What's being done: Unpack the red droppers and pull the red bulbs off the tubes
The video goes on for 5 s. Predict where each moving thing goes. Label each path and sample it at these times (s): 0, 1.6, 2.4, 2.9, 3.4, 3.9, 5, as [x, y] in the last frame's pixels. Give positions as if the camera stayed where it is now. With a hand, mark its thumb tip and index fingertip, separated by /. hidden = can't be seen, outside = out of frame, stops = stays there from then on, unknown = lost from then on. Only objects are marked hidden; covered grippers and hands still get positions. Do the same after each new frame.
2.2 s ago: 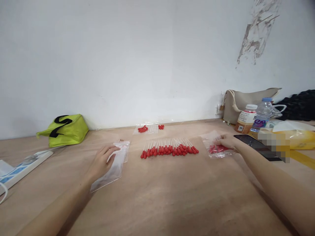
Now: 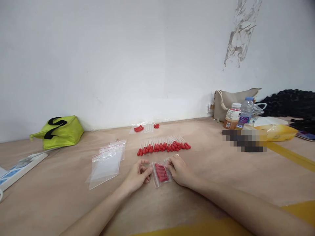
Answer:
bunch of red droppers: [161, 170] [163, 172] [161, 169] [158, 167] [158, 168] [156, 168] [122, 145]
bunch of red droppers: [164, 178] [164, 178] [161, 176] [159, 175] [159, 175] [158, 175] [157, 170]
left hand: [155, 166]/[149, 163] [157, 167]/[152, 170] [153, 167]/[155, 169] [151, 172]/[156, 168] [155, 181]/[157, 168] [153, 179]/[156, 176] [122, 148]/[121, 147]
right hand: [168, 165]/[169, 168] [156, 165]/[156, 170] [171, 184]/[169, 169] [172, 180]/[168, 169] [171, 178]/[171, 168] stops

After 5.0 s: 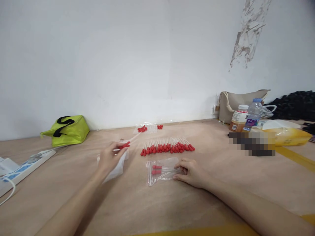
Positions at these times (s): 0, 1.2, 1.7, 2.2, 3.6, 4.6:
bunch of red droppers: [127, 144] [141, 150] [139, 152] [141, 152] [141, 152] hidden
bunch of red droppers: [160, 170] [160, 169] [160, 170] [159, 172] [131, 144] [141, 153]
left hand: [126, 147]/[125, 146] [147, 152]/[143, 152] [142, 155]/[139, 155] [155, 175]/[157, 169] [133, 146]/[134, 145] [145, 156]/[148, 153]

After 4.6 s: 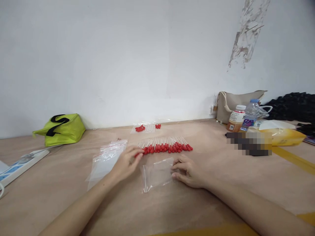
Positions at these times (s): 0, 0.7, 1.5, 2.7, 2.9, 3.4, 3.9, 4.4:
clear zip bag: [158, 174] [156, 185] [106, 163] [101, 163] stops
red dropper bulb: hidden hidden hidden [134, 153] [134, 153] [140, 145] [155, 165] [155, 168]
clear dropper tube: hidden hidden hidden [139, 145] [139, 146] [147, 140] [165, 163] [163, 168]
left hand: [143, 157]/[146, 153] [151, 177]/[150, 163] [116, 174]/[118, 163] [148, 171]/[152, 166] [141, 153]/[140, 151] [139, 148]/[138, 149] [152, 168]/[154, 165] [156, 170]/[157, 166]
right hand: [173, 176]/[169, 169] [172, 184]/[163, 171] [172, 180]/[165, 170] [172, 170]/[167, 162] [172, 170]/[166, 162] [173, 170]/[167, 161] [167, 168]/[163, 160] [164, 170]/[161, 168]

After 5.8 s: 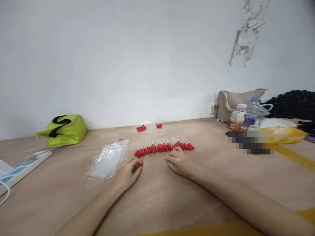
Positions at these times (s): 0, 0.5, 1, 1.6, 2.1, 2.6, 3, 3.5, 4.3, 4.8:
clear dropper tube: [166, 159] [165, 165] stops
red dropper bulb: hidden hidden [138, 153] [142, 146] [158, 168] [157, 170] [159, 175] [134, 155] [140, 164] [141, 163]
clear dropper tube: hidden hidden hidden [149, 142] [167, 167] [165, 170] [167, 175] [174, 156] [168, 161] [169, 165]
left hand: [140, 167]/[142, 166] [142, 164]/[141, 161] [146, 150]/[143, 150] [148, 144]/[146, 147] [154, 169]/[154, 167] [157, 172]/[159, 169] [158, 173]/[157, 176] [133, 158]/[137, 155] [139, 162]/[137, 161] [133, 155]/[131, 155]
right hand: [167, 159]/[166, 162] [161, 174]/[164, 165] [167, 167]/[168, 161] [176, 158]/[174, 157] [171, 171]/[166, 161] [168, 171]/[167, 171] [171, 174]/[171, 176] [179, 158]/[176, 158] [166, 163]/[170, 162] [164, 171]/[163, 162]

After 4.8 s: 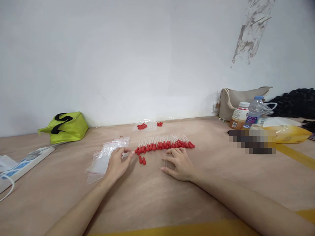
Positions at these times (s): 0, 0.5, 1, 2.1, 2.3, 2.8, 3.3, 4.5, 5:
red dropper bulb: hidden hidden [144, 145] [154, 168] [156, 171] [156, 171] [128, 155] [136, 158] [136, 159]
clear dropper tube: hidden hidden [153, 138] [163, 168] [163, 171] [164, 170] [171, 148] [171, 158] [171, 161]
left hand: [133, 152]/[131, 152] [153, 152]/[150, 148] [143, 148]/[145, 146] [154, 169]/[155, 170] [153, 170]/[154, 172] [152, 171]/[154, 173] [127, 155]/[128, 152] [135, 161]/[131, 157] [142, 152]/[140, 149]
right hand: [163, 168]/[163, 160] [173, 156]/[173, 156] [173, 155]/[173, 151] [166, 168]/[165, 169] [167, 170]/[165, 171] [169, 170]/[169, 172] [174, 151]/[173, 152] [171, 155]/[174, 158] [173, 154]/[174, 159]

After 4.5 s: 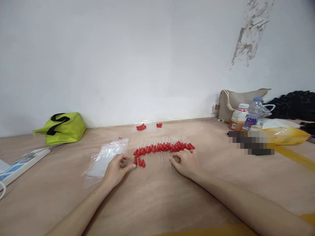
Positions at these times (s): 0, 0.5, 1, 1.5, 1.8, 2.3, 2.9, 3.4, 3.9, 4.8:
red dropper bulb: [136, 153] [136, 152] [139, 150] [159, 167] [157, 166] [159, 170] [122, 153] [131, 162] [131, 163] hidden
clear dropper tube: hidden hidden [148, 143] [167, 165] [166, 166] [166, 170] [170, 151] [168, 162] [170, 164] hidden
red dropper bulb: hidden hidden hidden hidden hidden hidden [135, 153] [135, 153] [136, 153] [156, 165]
left hand: [134, 164]/[130, 159] [141, 154]/[139, 151] [139, 154]/[141, 152] [152, 168]/[156, 169] [159, 171]/[160, 161] [157, 170]/[157, 171] [122, 154]/[123, 152] [133, 160]/[130, 158] [136, 153]/[132, 155] [154, 167]/[153, 166]
right hand: [171, 157]/[175, 160] [173, 156]/[174, 161] [172, 157]/[171, 150] [168, 166]/[166, 165] [167, 166]/[166, 166] [169, 169]/[171, 170] [175, 152]/[173, 154] [164, 165]/[166, 161] [171, 157]/[172, 157] [167, 166]/[163, 159]

